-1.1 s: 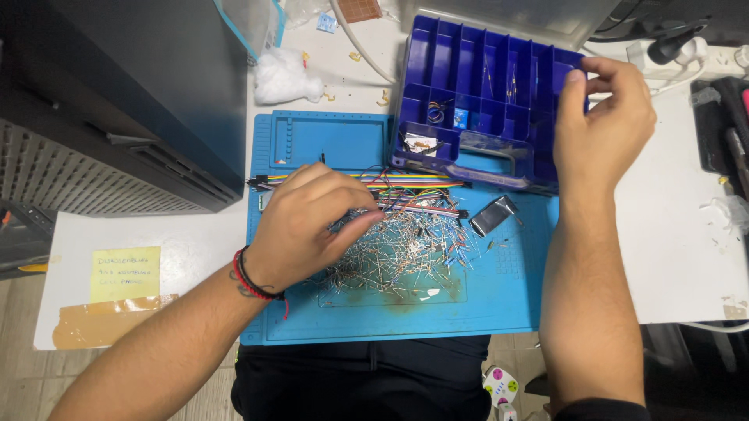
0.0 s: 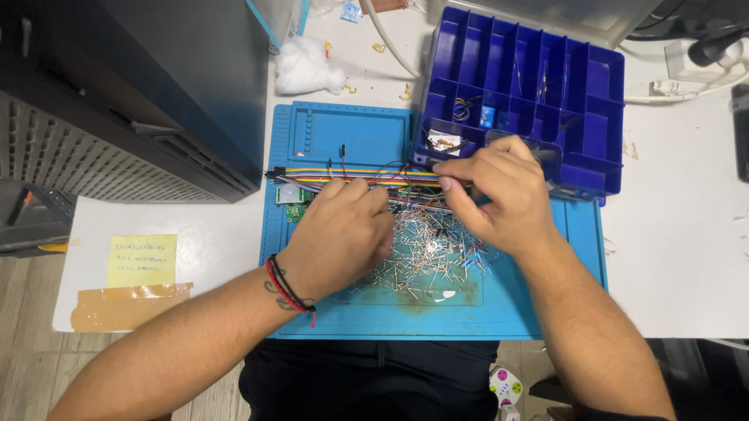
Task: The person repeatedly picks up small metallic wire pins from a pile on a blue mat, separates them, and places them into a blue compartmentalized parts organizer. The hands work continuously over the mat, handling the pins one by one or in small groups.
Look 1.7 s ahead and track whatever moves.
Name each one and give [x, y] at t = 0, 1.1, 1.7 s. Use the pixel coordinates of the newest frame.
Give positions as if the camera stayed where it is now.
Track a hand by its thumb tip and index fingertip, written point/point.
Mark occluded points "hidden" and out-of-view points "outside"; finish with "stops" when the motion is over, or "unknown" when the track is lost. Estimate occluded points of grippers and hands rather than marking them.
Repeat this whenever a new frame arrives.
left hand: [386, 233]/[380, 227] [399, 215]/[402, 210] [400, 213]/[403, 208]
right hand: [442, 177]/[436, 171] [411, 214]/[414, 212] [410, 213]/[413, 208]

